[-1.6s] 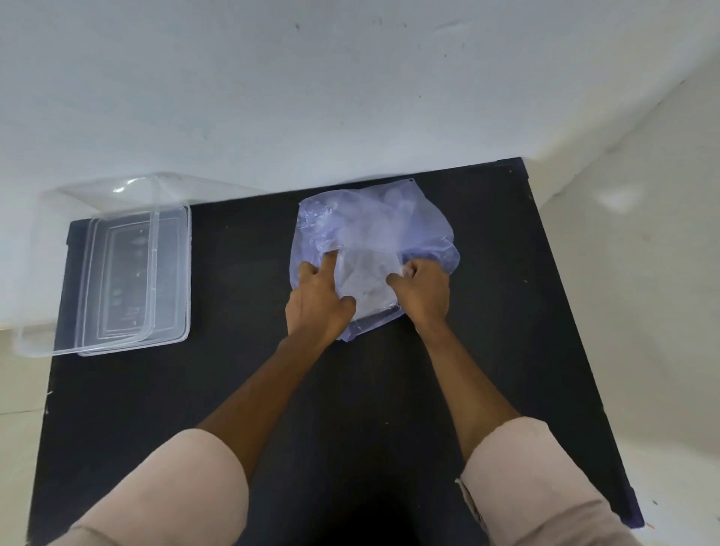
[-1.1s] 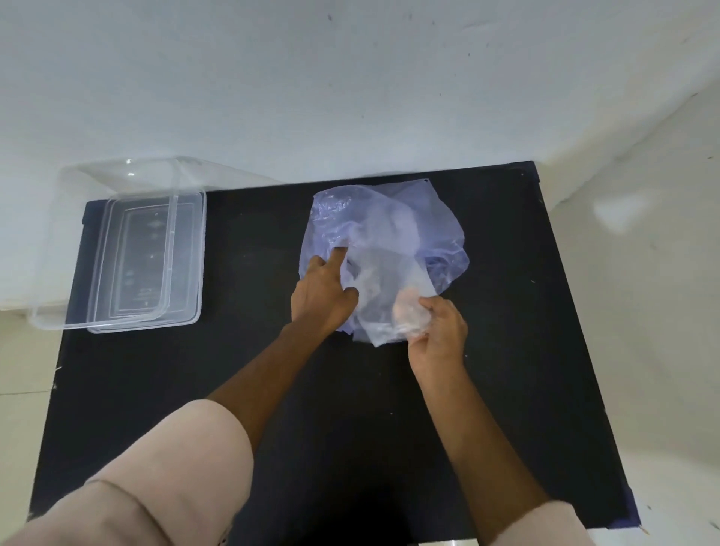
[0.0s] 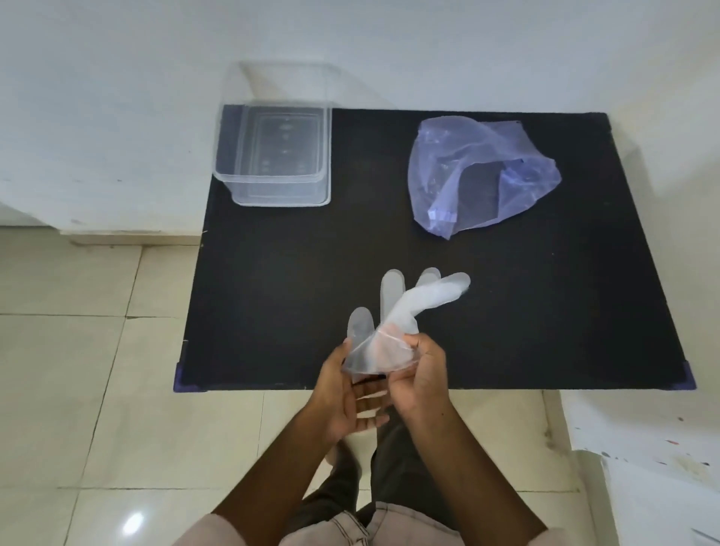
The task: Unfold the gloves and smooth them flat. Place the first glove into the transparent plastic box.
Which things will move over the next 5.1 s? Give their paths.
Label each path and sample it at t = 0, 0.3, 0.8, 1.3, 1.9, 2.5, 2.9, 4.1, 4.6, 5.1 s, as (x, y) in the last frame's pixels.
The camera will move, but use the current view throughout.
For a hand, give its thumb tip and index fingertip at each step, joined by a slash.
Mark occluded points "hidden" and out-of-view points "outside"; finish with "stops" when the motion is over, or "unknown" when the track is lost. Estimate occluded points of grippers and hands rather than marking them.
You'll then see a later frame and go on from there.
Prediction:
transparent plastic glove: (396, 317) (361, 291) (359, 302) (350, 316) (352, 310) (352, 304) (350, 306) (359, 257) (377, 161) (375, 168)
transparent plastic glove: (396, 317) (362, 290) (359, 302) (350, 319) (350, 316) (341, 320) (337, 327) (335, 317) (341, 315) (334, 318)
left hand: (350, 342)/(378, 363) (329, 271)/(335, 269) (319, 319)/(326, 317) (311, 346)/(317, 355) (288, 330)/(322, 353) (328, 355)/(329, 366) (310, 361)/(314, 371) (360, 357)/(348, 319) (362, 346)/(355, 321) (330, 164)/(316, 153)
right hand: (404, 332)/(399, 323) (390, 290)/(387, 272) (380, 340)/(379, 333) (382, 344)/(403, 335) (318, 358)/(330, 355) (348, 343)/(345, 353) (369, 281)/(372, 290) (368, 197)/(366, 209) (384, 61)/(385, 77) (378, 93)/(380, 104)

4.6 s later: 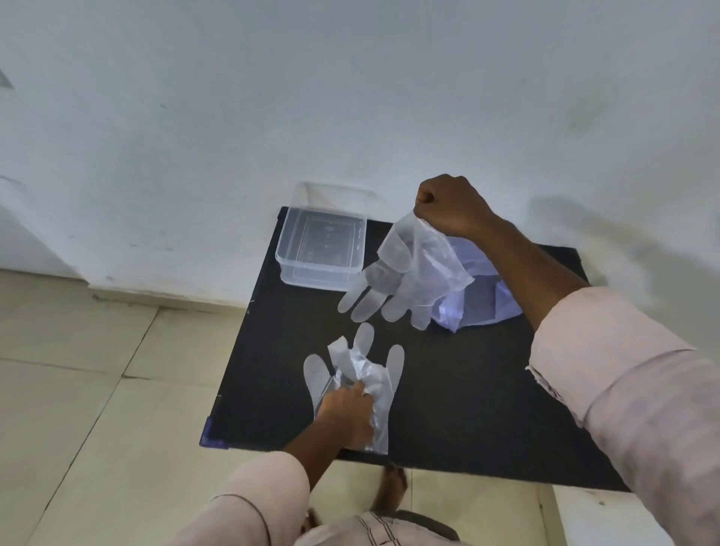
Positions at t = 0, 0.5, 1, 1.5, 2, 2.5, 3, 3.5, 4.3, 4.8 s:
transparent plastic glove: (416, 267) (414, 271) (434, 252) (424, 229) (403, 189) (403, 188) (401, 199) (402, 201) stops
left hand: (381, 418)/(374, 394) (389, 266)/(378, 258) (417, 206)/(414, 209) (403, 194)/(404, 198) (360, 196)/(359, 188) (364, 181)/(360, 193) (364, 213)/(361, 204) (382, 190)/(371, 211) (368, 200)/(359, 157) (374, 165)/(382, 169)
right hand: (428, 209)/(427, 217) (422, 226)/(422, 232) (422, 192)/(422, 191) (453, 210)/(452, 209) (426, 168)/(427, 175) (422, 161)/(424, 168) (425, 156)/(425, 167) (427, 159)/(426, 165) (426, 166)/(425, 172) (430, 167)/(431, 173)

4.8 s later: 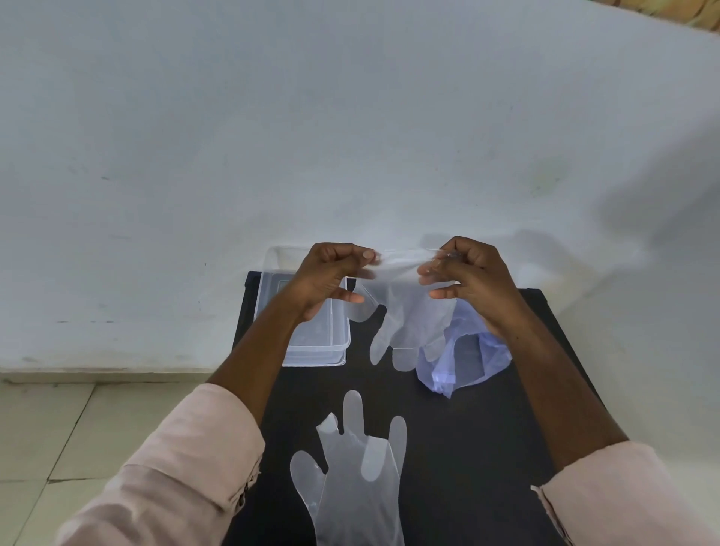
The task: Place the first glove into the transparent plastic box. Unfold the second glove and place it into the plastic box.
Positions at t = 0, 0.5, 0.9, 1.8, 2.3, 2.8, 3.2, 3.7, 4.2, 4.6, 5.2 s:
transparent plastic glove: (405, 302) (381, 303) (347, 299) (303, 231) (305, 290) (304, 311) stops
left hand: (371, 255)/(378, 256) (349, 245)/(357, 251) (316, 238)/(325, 242) (283, 227)/(289, 230) (291, 297)/(294, 302) (288, 337)/(298, 323) (289, 343)/(295, 336) (304, 298)/(310, 292) (343, 340)/(349, 338) (345, 415)/(351, 410) (321, 517)/(329, 512)
right hand: (433, 258)/(434, 265) (422, 265)/(417, 270) (380, 255)/(376, 257) (331, 239)/(331, 242) (324, 305)/(323, 308) (330, 334)/(315, 326) (329, 338)/(317, 336) (327, 297)/(323, 291) (366, 345)/(362, 344) (388, 415)/(382, 414) (384, 541)/outside

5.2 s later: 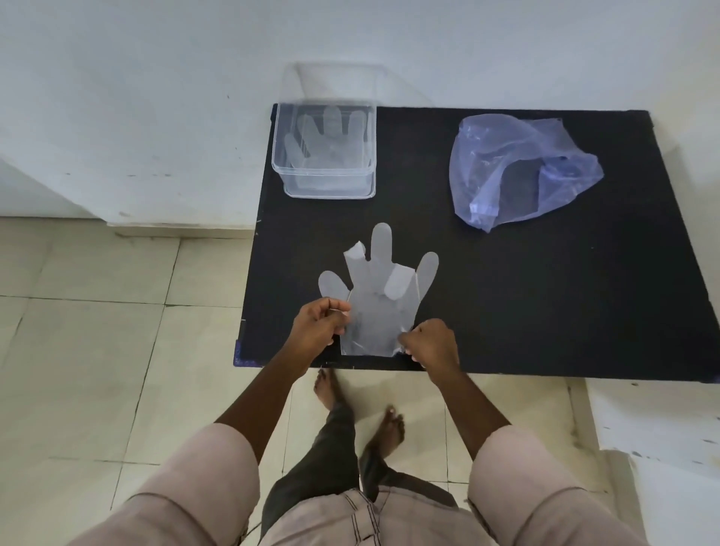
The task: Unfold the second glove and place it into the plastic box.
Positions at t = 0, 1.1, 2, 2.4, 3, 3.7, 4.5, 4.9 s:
transparent plastic glove: (377, 304) (386, 285) (391, 265) (399, 247) (363, 169) (333, 30) (340, 144) (341, 156)
left hand: (341, 316)/(349, 312) (353, 303)/(354, 303) (351, 211)/(357, 217) (356, 174)/(360, 182) (307, 58)/(318, 71) outside (310, 118)/(310, 131) (317, 146)/(314, 154)
right hand: (400, 341)/(406, 346) (412, 340)/(432, 303) (432, 223)/(425, 230) (441, 181)/(436, 182) (379, 74)/(367, 80) outside (336, 121)/(337, 130) (340, 145)/(340, 152)

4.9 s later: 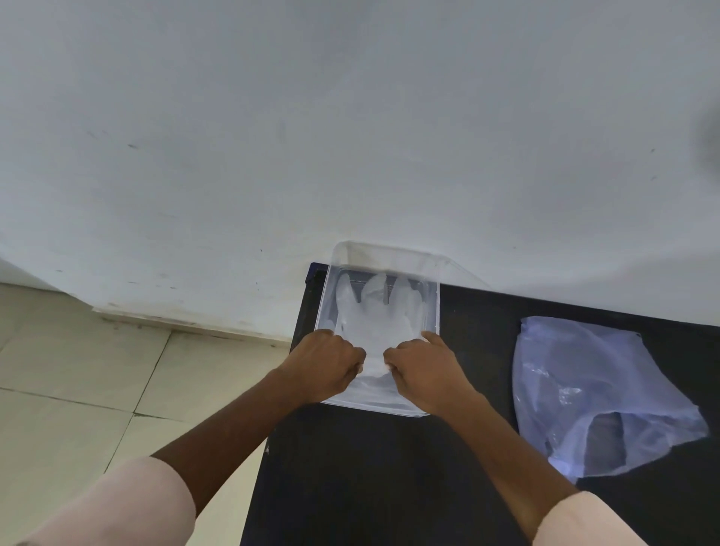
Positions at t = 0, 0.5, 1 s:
transparent plastic glove: (378, 324) (377, 329) (374, 342)
left hand: (364, 361)/(356, 357) (347, 384)/(354, 367) (340, 395)/(345, 374)
right hand: (393, 362)/(389, 362) (401, 388)/(386, 366) (409, 398)/(394, 381)

